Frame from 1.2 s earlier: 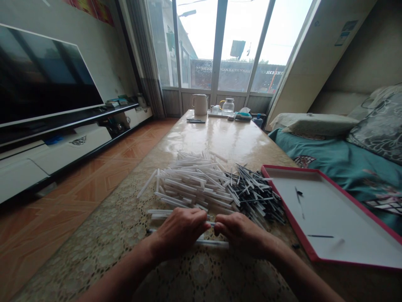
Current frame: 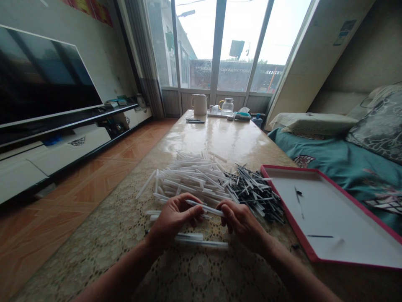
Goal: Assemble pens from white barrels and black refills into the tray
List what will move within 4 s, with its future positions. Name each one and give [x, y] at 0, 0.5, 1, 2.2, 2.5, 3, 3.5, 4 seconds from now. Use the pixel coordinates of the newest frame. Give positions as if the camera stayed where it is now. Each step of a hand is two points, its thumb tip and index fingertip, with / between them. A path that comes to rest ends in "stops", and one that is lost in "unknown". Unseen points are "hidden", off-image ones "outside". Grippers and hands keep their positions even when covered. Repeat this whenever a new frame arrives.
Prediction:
white pen barrel: [206, 208] [202, 200] [202, 201] [203, 200] [203, 201] [202, 198] [182, 184] [182, 187]
left hand: [205, 207]/[203, 206] [198, 200]/[194, 200] [198, 201]/[194, 201] [198, 200]/[194, 199] [198, 200]/[194, 200] [196, 198]/[191, 198] [180, 186]/[174, 182] [179, 188]/[171, 182]
right hand: [221, 208]/[222, 222] [224, 206]/[227, 208] [226, 203]/[226, 213] [226, 202]/[225, 212] [226, 201]/[226, 216] [227, 199]/[228, 204] [259, 181]/[262, 174] [226, 208]/[224, 208]

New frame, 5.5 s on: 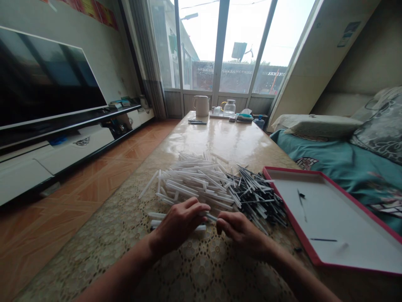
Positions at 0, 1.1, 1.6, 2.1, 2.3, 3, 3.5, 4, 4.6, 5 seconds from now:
white pen barrel: [210, 217] [217, 203] [208, 208] [204, 202] [203, 201] [204, 201] [205, 202] [205, 202] [205, 201] [199, 195]
left hand: [206, 217]/[210, 214] [186, 195]/[185, 185] [204, 206]/[202, 205] [198, 200]/[195, 200] [197, 199]/[193, 200] [198, 200]/[195, 200] [199, 201]/[196, 200] [199, 200]/[195, 200] [199, 200]/[195, 200] [192, 194]/[188, 193]
right hand: [217, 223]/[222, 237] [227, 207]/[228, 215] [223, 210]/[222, 224] [226, 207]/[227, 216] [224, 209]/[223, 209] [226, 205]/[226, 204] [228, 203]/[227, 213] [228, 203]/[227, 213] [224, 206]/[225, 204] [235, 199]/[237, 204]

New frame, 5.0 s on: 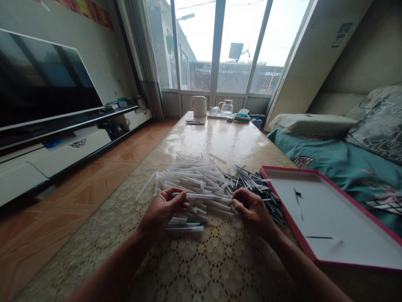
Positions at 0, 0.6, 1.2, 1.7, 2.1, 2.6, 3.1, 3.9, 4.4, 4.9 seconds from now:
white pen barrel: [196, 196] [177, 189] hidden hidden hidden hidden hidden hidden hidden hidden
white pen barrel: [183, 229] [183, 229] [187, 226] [230, 213] [203, 213] [205, 221] [213, 204] [206, 209] [202, 205] [200, 203]
left hand: [189, 195]/[185, 194] [175, 184]/[165, 171] [186, 192]/[184, 191] [191, 199]/[192, 198] [201, 215]/[204, 212] [203, 215]/[190, 233] [182, 194]/[181, 192] [199, 206]/[196, 204] [196, 202]/[192, 204] [195, 201]/[190, 204]
right hand: [232, 200]/[234, 204] [231, 201]/[229, 202] [210, 224]/[207, 222] [231, 204]/[232, 187] [215, 219]/[212, 224] [210, 225]/[217, 232] [227, 205]/[225, 209] [224, 205]/[227, 226] [223, 206]/[227, 217] [223, 207]/[224, 220]

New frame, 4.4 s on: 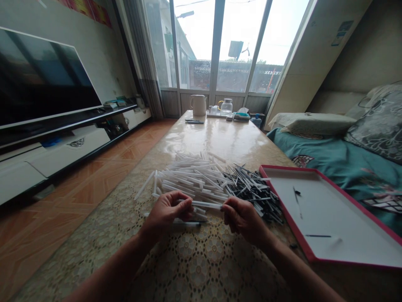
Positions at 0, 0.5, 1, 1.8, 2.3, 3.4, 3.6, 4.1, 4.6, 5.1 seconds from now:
white pen barrel: [201, 204] [199, 203] [200, 203] [200, 203] [198, 201] [176, 190] hidden hidden hidden hidden
white pen barrel: [183, 224] [183, 224] [183, 224] [183, 224] [183, 224] [183, 224] [178, 224] [194, 237] [204, 207] [207, 223]
translucent white pen tube: hidden hidden hidden hidden hidden hidden hidden [174, 240] [185, 232] [185, 232]
left hand: [196, 201]/[192, 204] [194, 200]/[189, 203] [194, 201]/[190, 203] [195, 200]/[191, 202] [193, 198]/[189, 201] [172, 183]/[166, 176] [177, 186]/[175, 183] [179, 188]/[178, 187] [195, 206]/[194, 206] [203, 216]/[191, 231]
right hand: [222, 206]/[226, 216] [222, 206]/[224, 219] [221, 208]/[222, 210] [220, 207]/[219, 208] [220, 207]/[224, 205] [229, 201]/[222, 196] [208, 233]/[191, 232] [206, 236]/[208, 234] [223, 210]/[223, 212] [212, 226]/[221, 239]

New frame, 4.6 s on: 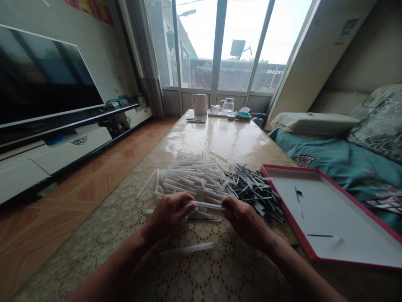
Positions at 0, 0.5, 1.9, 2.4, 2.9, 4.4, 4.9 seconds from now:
white pen barrel: [206, 205] [208, 221] [207, 212] [206, 203] [204, 203] [202, 201] [200, 197]
left hand: [196, 204]/[195, 204] [205, 214]/[192, 229] [204, 210]/[201, 209] [196, 201]/[194, 200] [196, 199]/[192, 205] [196, 198]/[191, 200] [193, 195]/[189, 198]
right hand: [225, 209]/[224, 211] [214, 224]/[222, 237] [222, 210]/[224, 223] [226, 204]/[228, 218] [225, 205]/[227, 215] [223, 205]/[225, 216] [221, 206]/[224, 206]

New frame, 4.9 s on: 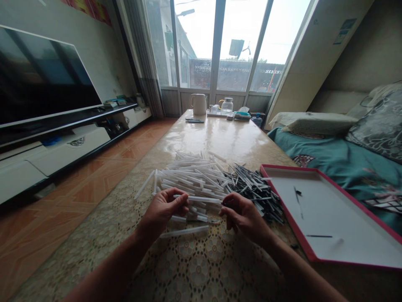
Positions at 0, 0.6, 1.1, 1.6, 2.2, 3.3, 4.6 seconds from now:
white pen barrel: [198, 199] [180, 183] [201, 204] [203, 203] hidden hidden hidden
black pen refill: [222, 202] [247, 187] hidden hidden hidden hidden hidden
black-tipped pen refill: [298, 200] [298, 200] [298, 200] [298, 200] hidden [287, 191] [310, 221]
left hand: [191, 196]/[188, 199] [176, 184]/[170, 184] [195, 206]/[203, 197] [198, 222]/[209, 197] [205, 220]/[209, 196] [195, 201]/[198, 188] [194, 199]/[197, 188]
right hand: [220, 208]/[223, 207] [249, 185]/[249, 186] [241, 190]/[241, 183] [241, 190]/[239, 183] [281, 166]/[278, 166] [275, 172]/[274, 176] [332, 234]/[333, 235]

